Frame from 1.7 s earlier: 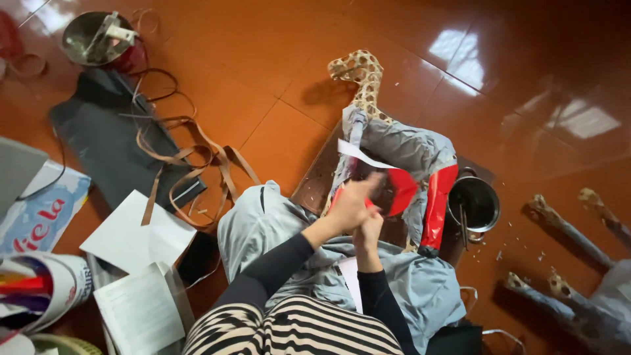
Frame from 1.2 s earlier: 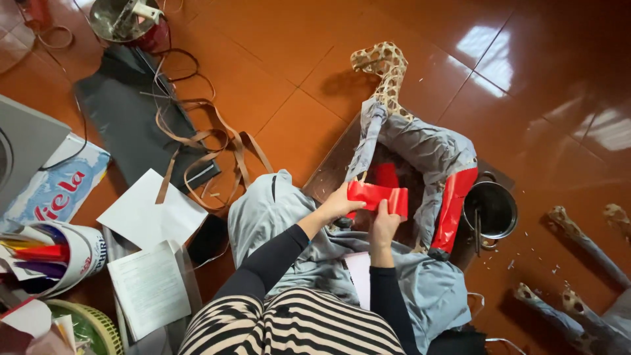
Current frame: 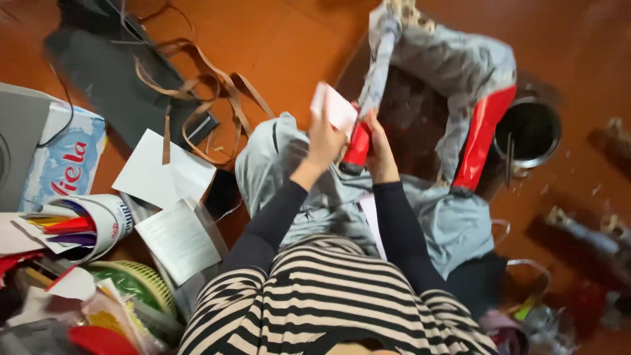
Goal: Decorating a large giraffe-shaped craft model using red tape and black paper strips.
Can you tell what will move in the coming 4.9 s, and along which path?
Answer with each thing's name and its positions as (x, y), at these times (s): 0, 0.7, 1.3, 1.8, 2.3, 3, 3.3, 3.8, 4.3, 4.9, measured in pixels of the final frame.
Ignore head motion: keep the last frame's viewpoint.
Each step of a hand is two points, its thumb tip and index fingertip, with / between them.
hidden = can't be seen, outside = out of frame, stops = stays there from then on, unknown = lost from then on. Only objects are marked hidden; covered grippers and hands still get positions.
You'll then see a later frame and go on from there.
giraffe-shaped craft model: (439, 64) (435, 73) (441, 79) (447, 76) (463, 69) (443, 60) (448, 62) (460, 58) (452, 53) (462, 54)
red tape strip with white backing: (345, 123) (398, 125) (391, 127) (356, 118) (397, 65) (378, 102) (354, 107) (389, 47) (397, 93) (361, 79)
left hand: (349, 119)/(323, 87) (363, 116)/(356, 91) (364, 138)/(357, 116) (374, 146)/(351, 105) (404, 98)/(411, 56) (370, 117)/(364, 101) (377, 132)/(365, 90) (399, 63)/(397, 22) (380, 101)/(368, 74) (386, 117)/(372, 74)
right hand: (373, 113)/(355, 115) (378, 125)/(372, 124) (379, 131)/(373, 127) (376, 101)/(362, 100) (373, 108)/(379, 99) (386, 108)/(382, 105) (370, 91)/(362, 92) (374, 95)/(375, 90) (380, 101)/(375, 118) (380, 68)/(366, 78)

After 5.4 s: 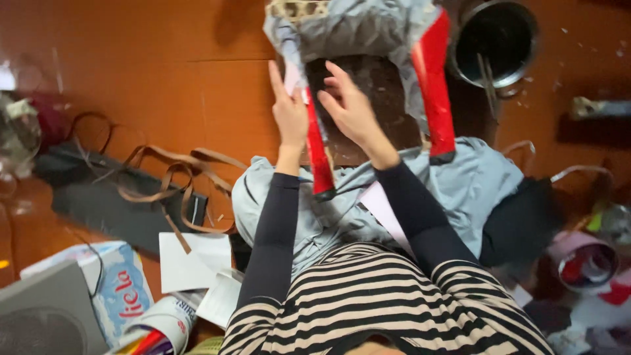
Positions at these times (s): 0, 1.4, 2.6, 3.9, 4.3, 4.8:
giraffe-shaped craft model: (360, 35) (349, 46) (350, 37) (335, 43) (330, 34) (340, 40)
red tape strip with white backing: (304, 99) (307, 137) (298, 93) (304, 97) (308, 123) (315, 124)
wooden glue stick: (486, 82) (464, 67) (326, 83) (459, 90) stops
left hand: (297, 86)/(271, 60) (296, 84)/(293, 73) (296, 100)/(286, 67) (288, 84)/(277, 70) (301, 88)/(283, 81) (310, 140)/(280, 126)
right hand: (321, 94)/(328, 66) (482, 99)/(476, 88) (354, 102)/(349, 91) (309, 85)/(311, 85) (316, 81)/(319, 74) (294, 75)/(292, 68)

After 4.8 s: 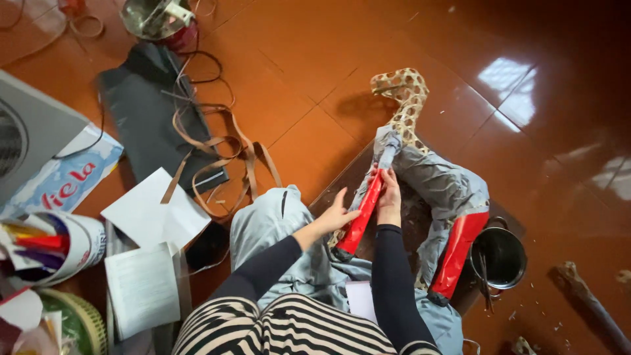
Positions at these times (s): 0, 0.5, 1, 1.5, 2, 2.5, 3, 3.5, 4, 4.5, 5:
giraffe-shaped craft model: (429, 179) (428, 176) (435, 177) (415, 135) (385, 138) (399, 137) (406, 132) (378, 157) stops
red tape strip with white backing: (365, 207) (379, 203) (434, 201) (385, 202) stops
small black paper piece: hidden hidden hidden outside outside outside outside (448, 297) (399, 264) (383, 240) (374, 255)
black paper sheet: hidden hidden hidden outside outside outside outside (449, 271) (418, 232) stops
left hand: (359, 213)/(343, 186) (345, 213)/(339, 198) (342, 189)/(360, 197) (362, 188)/(364, 173) (327, 179)/(335, 193) (329, 200)/(335, 207) (335, 207)/(337, 215) (376, 269)/(382, 264) (367, 257)/(376, 249) (343, 223)/(346, 228) (345, 229)/(349, 232)
right hand: (382, 169)/(383, 165) (375, 235)/(371, 219) (441, 226)/(426, 213) (430, 299)/(429, 298) (427, 352)/outside outside outside (433, 304)/(438, 293) (363, 286)/(367, 276) (372, 274)/(371, 258) (376, 265)/(381, 250)

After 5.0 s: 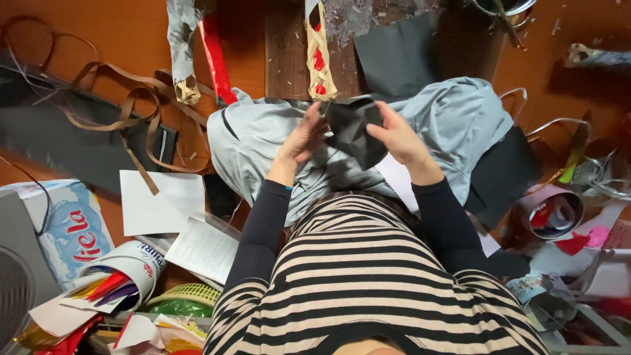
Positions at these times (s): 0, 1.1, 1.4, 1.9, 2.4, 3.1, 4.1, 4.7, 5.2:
giraffe-shaped craft model: (251, 30) (251, 30) (251, 30) (251, 30) outside outside (271, 20) (267, 26) outside
red tape strip with white backing: (396, 179) (396, 179) (396, 179) (396, 179) (396, 179) (396, 179) (396, 179) (396, 179) (401, 143)
small black paper piece: (353, 128) (299, 97) (295, 70) (288, 66) (296, 75) (320, 74) (328, 96) (324, 85) (326, 91)
left hand: (313, 111)/(323, 103) (284, 95)/(315, 96) (305, 83)/(302, 65) (301, 58)/(297, 49) (301, 46)/(293, 37) (316, 51)/(312, 30) (319, 64)/(328, 47) (337, 80)/(319, 50) (335, 86)/(330, 69)
right hand: (366, 128)/(363, 104) (340, 123)/(329, 108) (315, 61)/(330, 64) (312, 52)/(318, 53) (310, 54)/(316, 58) (348, 84)/(344, 79) (306, 60)/(326, 13) (388, 100)/(395, 101) (398, 133)/(402, 130)

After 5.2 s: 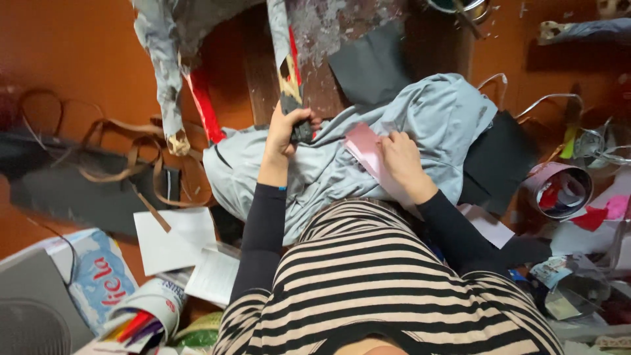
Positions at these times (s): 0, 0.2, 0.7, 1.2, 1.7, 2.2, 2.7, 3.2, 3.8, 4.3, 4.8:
giraffe-shaped craft model: (212, 25) outside outside outside (212, 35) (217, 62) (217, 62) (217, 62) (217, 61) (172, 2) (168, 16)
red tape strip with white backing: (375, 158) (393, 146) (465, 4) (490, 53) (396, 63) (346, 88) (352, 90) (342, 87) (349, 83) (367, 98) (343, 106)
small black paper piece: (297, 118) (296, 123) (295, 121) (306, 119) (298, 105) (306, 122) (306, 122) (306, 122) (313, 120) hidden hidden
left hand: (306, 112)/(300, 96) (306, 115)/(299, 102) (306, 114)/(300, 101) (317, 110)/(311, 96) (272, 76)/(303, 87) (284, 106)/(289, 111) (283, 107)/(289, 112) (287, 107)/(288, 105) (315, 100)/(299, 88) (305, 97)/(288, 87) (308, 118)/(261, 93)
right hand: (379, 146)/(382, 142) (401, 124)/(402, 121) outside outside (336, 64)/(319, 45) (306, 120)/(284, 102) (329, 97)/(325, 97) (323, 90)/(316, 87) (327, 90)/(321, 95) (297, 79)/(298, 92) (299, 76)/(294, 80)

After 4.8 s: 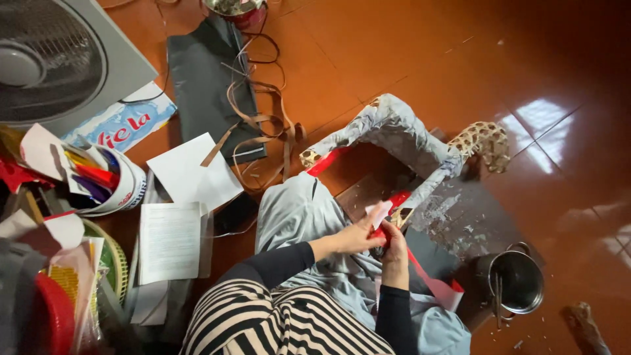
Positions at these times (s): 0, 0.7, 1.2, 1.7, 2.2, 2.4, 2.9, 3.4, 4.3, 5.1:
giraffe-shaped craft model: (409, 138) (415, 143) (409, 138) (414, 140) (413, 136) (412, 143) (399, 164) (400, 162) (410, 164) (435, 165)
red tape strip with white backing: (419, 268) (402, 217) (432, 213) (417, 218) (423, 262) (415, 259) (394, 202) (421, 238) (411, 233) (451, 197)
left hand: (382, 244)/(381, 203) (385, 222)/(381, 212) (421, 245)/(445, 233) (396, 235)/(389, 212) (391, 236)/(386, 218) (390, 237)/(389, 218) (409, 194)/(409, 162) (415, 222)/(426, 213) (382, 238)/(387, 217) (446, 220)/(470, 197)
right hand: (386, 220)/(379, 217) (389, 217)/(382, 211) (410, 235)/(409, 229) (407, 233)/(403, 230) (409, 238)/(400, 231) (402, 212)/(387, 217) (400, 217)/(391, 207) (403, 230)/(388, 232) (398, 211)/(386, 212) (399, 217)/(413, 217)

